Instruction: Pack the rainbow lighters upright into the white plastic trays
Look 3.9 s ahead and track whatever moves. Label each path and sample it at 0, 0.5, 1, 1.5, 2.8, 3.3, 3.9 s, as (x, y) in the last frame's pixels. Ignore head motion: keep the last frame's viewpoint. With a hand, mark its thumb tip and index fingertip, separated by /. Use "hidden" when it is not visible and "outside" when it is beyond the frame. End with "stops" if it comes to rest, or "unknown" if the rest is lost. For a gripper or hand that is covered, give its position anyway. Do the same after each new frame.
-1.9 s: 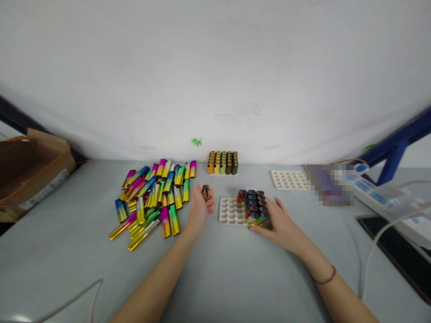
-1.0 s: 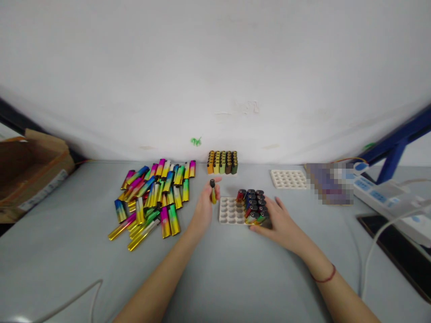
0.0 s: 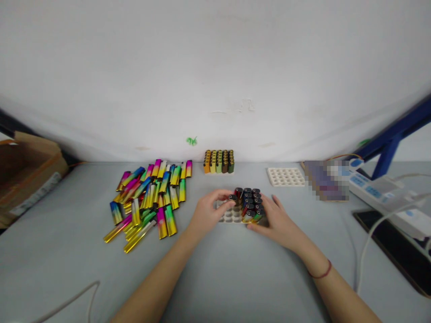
green-gold gradient lighter: (182, 190) (182, 190) (182, 190) hidden (204, 182) (208, 194) (202, 193)
left hand: (233, 202)/(232, 196) (236, 202)/(235, 197) (237, 203)/(236, 198) (201, 184)/(199, 182) (210, 180)/(212, 182) (219, 190)/(207, 202) (211, 188)/(204, 201)

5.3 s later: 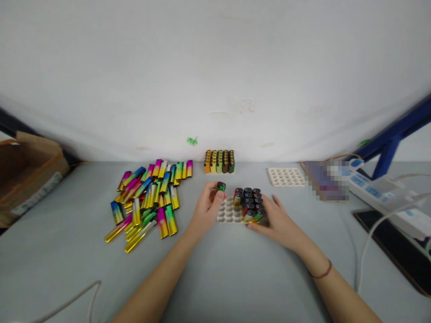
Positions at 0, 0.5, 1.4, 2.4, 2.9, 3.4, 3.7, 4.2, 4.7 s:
green-gold gradient lighter: (221, 188) (223, 192) (237, 206) stops
silver-gold gradient lighter: (174, 197) (174, 197) (174, 197) (184, 194) (188, 193) (201, 193) (213, 193) (213, 201) (208, 198)
left hand: (223, 191)/(222, 185) (230, 196)/(234, 186) (237, 208)/(238, 202) (185, 184)/(180, 186) (190, 195)/(184, 195) unknown

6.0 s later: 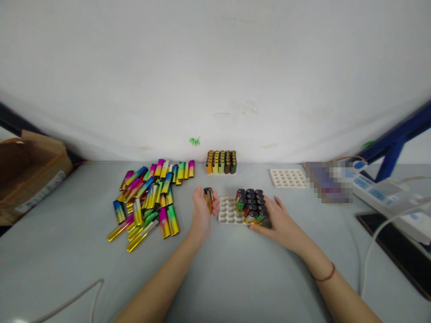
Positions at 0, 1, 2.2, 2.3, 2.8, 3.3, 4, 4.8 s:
silver-gold gradient lighter: (209, 199) (237, 212) (240, 209) (240, 209) hidden hidden hidden hidden
blue-gold gradient lighter: (167, 182) (167, 182) (166, 181) (167, 181) (173, 178) (208, 194) (204, 196) (211, 198)
left hand: (201, 182)/(215, 198) (241, 216)/(240, 211) (171, 180)/(161, 180) (173, 182)/(164, 181) (182, 175)/(180, 173) (209, 183)/(212, 190) (203, 183)/(208, 198) (210, 183)/(215, 199)

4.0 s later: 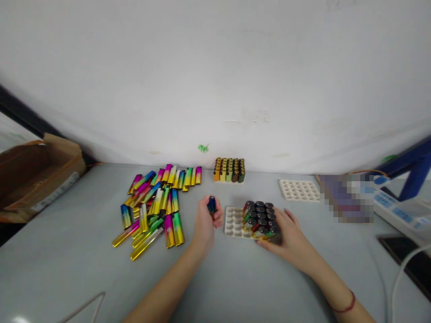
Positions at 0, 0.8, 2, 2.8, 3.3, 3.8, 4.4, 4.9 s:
blue-gold gradient lighter: (211, 205) (219, 208) (243, 226) (251, 229) stops
silver-gold gradient lighter: hidden hidden hidden hidden hidden (166, 194) (206, 199) (214, 204)
left hand: (211, 192)/(216, 208) (218, 193)/(223, 209) (245, 233)/(243, 226) (248, 233)/(252, 231) (182, 190)/(176, 182) (170, 193)/(165, 187) (205, 183)/(212, 194) (214, 192)/(216, 210)

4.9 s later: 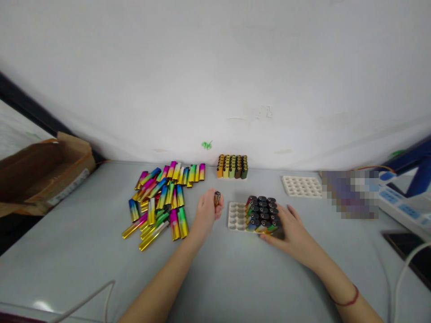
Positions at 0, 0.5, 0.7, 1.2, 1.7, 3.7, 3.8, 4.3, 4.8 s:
silver-gold gradient lighter: (217, 199) (216, 198) (217, 199) (219, 199) (233, 196) (243, 200) stops
green-gold gradient lighter: (182, 223) (182, 223) (182, 223) (182, 223) (182, 223) (182, 223) (182, 223) (197, 212) (202, 196)
pink-gold gradient lighter: (174, 224) (174, 224) (174, 224) (174, 224) (174, 224) (174, 224) (174, 224) (190, 216) hidden
silver-gold gradient lighter: (154, 236) (154, 236) (154, 236) (154, 236) (154, 236) hidden hidden hidden (167, 231)
pink-gold gradient lighter: (135, 225) (135, 225) (135, 225) (135, 225) (135, 225) hidden hidden (152, 223) (154, 220)
silver-gold gradient lighter: (151, 211) (151, 211) (151, 211) (151, 211) (151, 211) hidden hidden hidden (166, 208)
left hand: (217, 187)/(220, 204) (216, 185)/(220, 204) (217, 189)/(220, 204) (217, 185)/(225, 201) (239, 197)/(232, 194) unknown

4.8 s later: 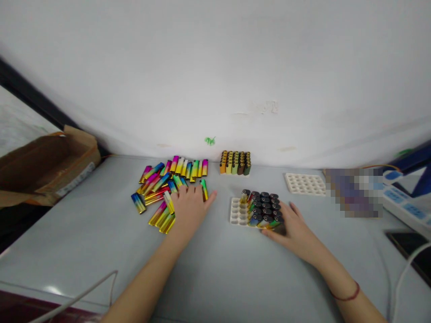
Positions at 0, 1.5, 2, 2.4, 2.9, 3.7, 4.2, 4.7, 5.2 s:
green-gold gradient lighter: (205, 190) (219, 198) (216, 196) (216, 196) (216, 195) (228, 191) (237, 203) (242, 203) (244, 201)
left hand: (212, 194)/(201, 190) (221, 184)/(222, 203) (217, 186)/(219, 201) (218, 183)/(219, 202) (218, 182)/(219, 201) (231, 194)/(230, 188) (240, 206)/(243, 201) (241, 206)/(242, 198) (217, 187)/(211, 186)

